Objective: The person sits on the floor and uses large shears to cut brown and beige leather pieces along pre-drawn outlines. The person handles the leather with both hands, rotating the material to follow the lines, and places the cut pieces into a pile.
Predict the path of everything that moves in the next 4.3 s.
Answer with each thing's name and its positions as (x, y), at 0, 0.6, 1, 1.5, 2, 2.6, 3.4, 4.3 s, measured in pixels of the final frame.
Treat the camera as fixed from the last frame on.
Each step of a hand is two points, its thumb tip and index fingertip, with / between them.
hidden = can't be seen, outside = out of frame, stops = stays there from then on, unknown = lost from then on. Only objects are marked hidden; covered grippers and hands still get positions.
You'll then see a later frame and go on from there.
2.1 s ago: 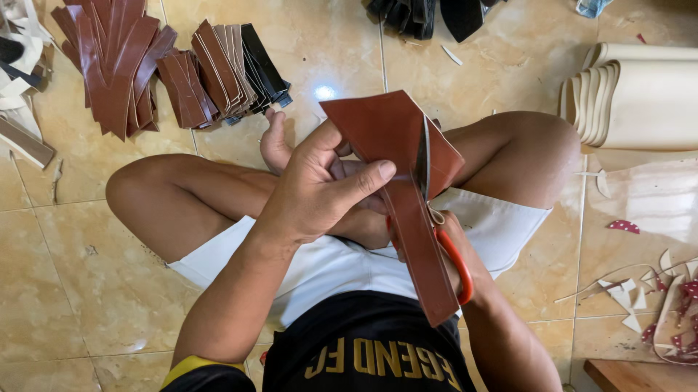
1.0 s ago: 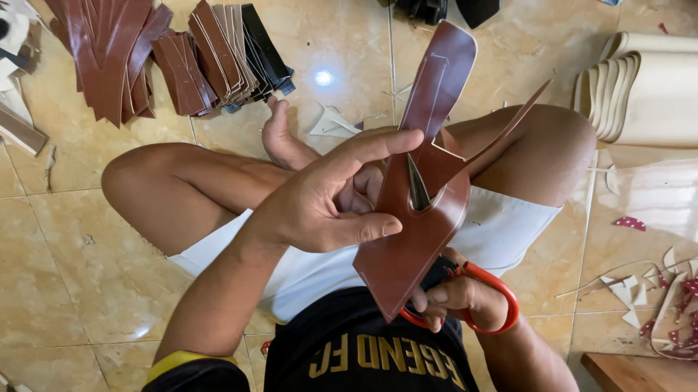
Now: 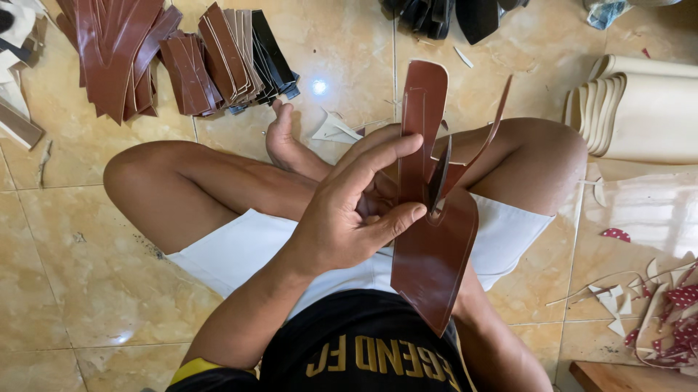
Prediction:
large red-handled shears: (436, 191) (422, 195) (439, 183) (438, 233) (480, 236) (508, 219) (433, 236) (423, 232)
forked brown leather piece: (433, 237) (421, 244) (428, 247) (371, 247) (382, 249) (408, 234) (372, 107) (384, 119)
left hand: (419, 209)/(414, 138) (414, 197)/(408, 133) (422, 215)/(422, 152) (377, 212)/(402, 178) (379, 202)/(390, 139) (376, 201)/(389, 159) (378, 140)/(377, 124) (381, 151)/(374, 116)
right hand: (407, 216)/(404, 187) (394, 208)/(393, 183) (401, 210)/(405, 177) (427, 255)/(425, 234) (459, 250)/(433, 227) (450, 223)/(446, 199) (415, 239)/(422, 240) (405, 239)/(416, 252)

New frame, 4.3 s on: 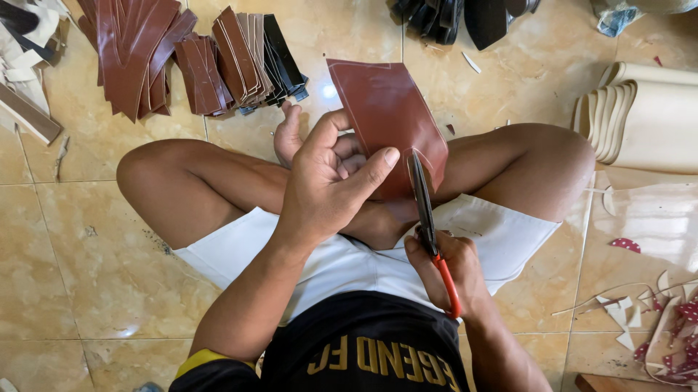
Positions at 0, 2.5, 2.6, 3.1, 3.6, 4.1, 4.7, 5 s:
large red-handled shears: (429, 237) (536, 252) (549, 271) (491, 339) (498, 310) (493, 320) (483, 333) (487, 317)
brown leather sheet with drawn outlines: hidden hidden outside (521, 178) (513, 193) (506, 195) (501, 201) (508, 201)
right hand: (410, 244)/(421, 258) (517, 246)/(502, 266) (524, 261)/(509, 276) (482, 346)/(476, 345) (492, 317)/(473, 326) (486, 326)/(481, 344) (474, 338)/(480, 358) (481, 329)/(484, 341)

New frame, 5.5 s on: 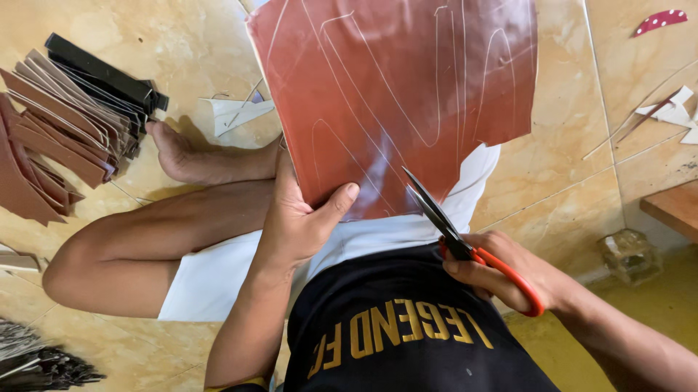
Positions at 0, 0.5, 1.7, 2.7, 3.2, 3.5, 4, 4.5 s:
large red-handled shears: (459, 246) (447, 240) (413, 204) (383, 175) (378, 176) (369, 169) (366, 200) (305, 217)
brown leather sheet with drawn outlines: (395, 100) (400, 111) (409, 113) (431, 96) (416, 91) (420, 82) stops
brown leather piece with beige backing: hidden hidden hidden hidden (346, 215) (243, 202) (108, 120) (28, 205)
left hand: (354, 190)/(332, 138) (358, 204)/(335, 145) (345, 185)/(320, 126) (348, 175)/(311, 116) (335, 180)/(304, 119) (218, 157)/(133, 103) (176, 186)/(154, 154) (135, 209)/(65, 188)
right hand: (447, 266)/(457, 270) (433, 260)/(440, 260) (423, 226)/(414, 202) (377, 209)/(369, 162) (373, 199)/(383, 197) (365, 189)/(381, 202) (349, 220)/(362, 215) (288, 241)/(283, 207)

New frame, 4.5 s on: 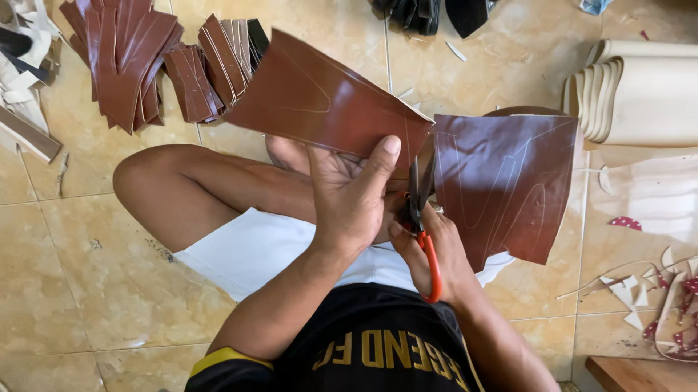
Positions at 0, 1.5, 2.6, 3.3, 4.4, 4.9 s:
large red-handled shears: (418, 221) (426, 209) (461, 216) (420, 217) (420, 212) (417, 199)
brown leather piece with beige backing: (333, 103) (348, 82) (391, 88) (426, 96) (400, 91) (398, 123)
left hand: (393, 144)/(358, 109) (398, 184)/(384, 142) (372, 146)/(363, 101) (394, 170)/(390, 91) (397, 174)/(384, 95) (391, 167)/(386, 97)
right hand: (397, 230)/(399, 208) (401, 223)/(406, 220) (424, 221)/(412, 219) (394, 236)/(402, 236) (398, 224)/(410, 240) (397, 233)/(397, 220)

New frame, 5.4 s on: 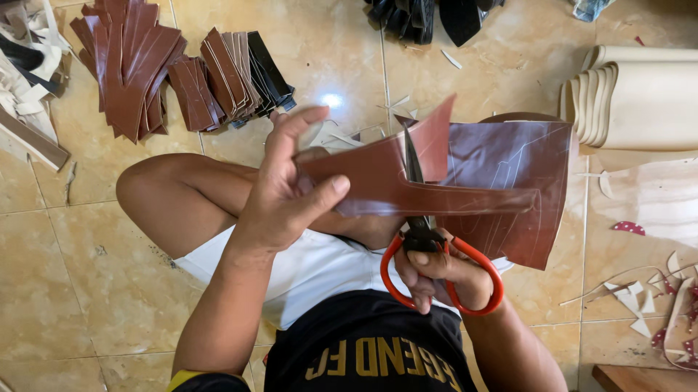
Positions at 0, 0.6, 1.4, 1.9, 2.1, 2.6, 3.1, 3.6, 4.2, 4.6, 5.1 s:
large red-handled shears: (422, 231) (421, 266) (423, 269) (417, 195) (417, 194) (415, 194) (419, 208) (427, 217) (443, 225) (521, 182) (440, 216)
brown leather piece with beige backing: (382, 180) (412, 192) (399, 177) (403, 214) (401, 221) (409, 257) (398, 273) (366, 273) (342, 282) (412, 213) (339, 125)
left hand: (347, 189)/(327, 116) (371, 225)/(395, 157) (376, 212)/(363, 136) (396, 205)/(372, 128) (395, 196)/(373, 127) (398, 194)/(386, 127) (397, 217)/(396, 148) (376, 228)/(390, 160) (360, 235)/(384, 171) (363, 193)/(335, 138) (334, 148)/(331, 122)
right hand: (417, 255)/(410, 268) (425, 294)/(418, 300) (395, 275)/(399, 286) (415, 216)/(408, 218) (421, 217)/(410, 225) (394, 209)/(396, 208) (395, 221)/(404, 214) (404, 224)/(398, 229) (424, 234)/(430, 254) (467, 185)/(462, 170) (415, 221)/(409, 222)

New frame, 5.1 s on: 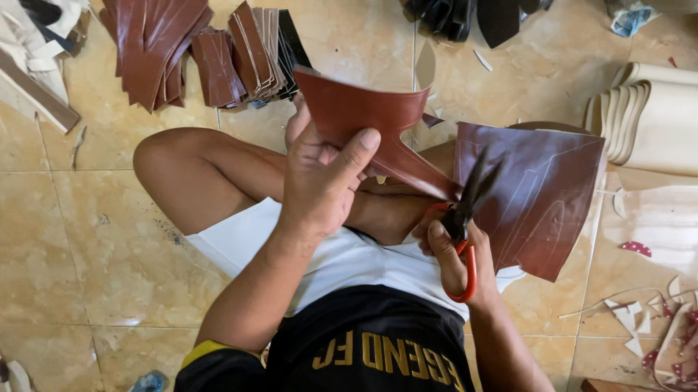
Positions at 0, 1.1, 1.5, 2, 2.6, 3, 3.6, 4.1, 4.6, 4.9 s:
large red-handled shears: (459, 218) (432, 235) (436, 240) (440, 242) (452, 232) (466, 200) (506, 175) (469, 210) (481, 211) (488, 216)
brown leather piece with beige backing: (371, 118) (394, 124) (399, 132) (399, 143) (373, 147) (420, 173) (426, 177) (366, 128) (376, 136) (381, 139)
left hand: (364, 142)/(362, 114) (389, 154)/(389, 146) (390, 153)/(381, 152) (387, 161)/(389, 152) (374, 191)/(364, 188) (410, 226)/(401, 219) (403, 201)/(411, 184) (373, 169)/(374, 152) (379, 172)/(384, 147) (382, 177)/(387, 152)
right hand: (434, 222)/(426, 222) (417, 242)/(426, 254) (418, 249)/(438, 265) (427, 248)/(439, 260) (431, 234)/(435, 251) (439, 218)/(427, 206) (452, 184)/(447, 175) (459, 209)/(490, 206) (493, 206)/(514, 211) (496, 214)/(525, 221)

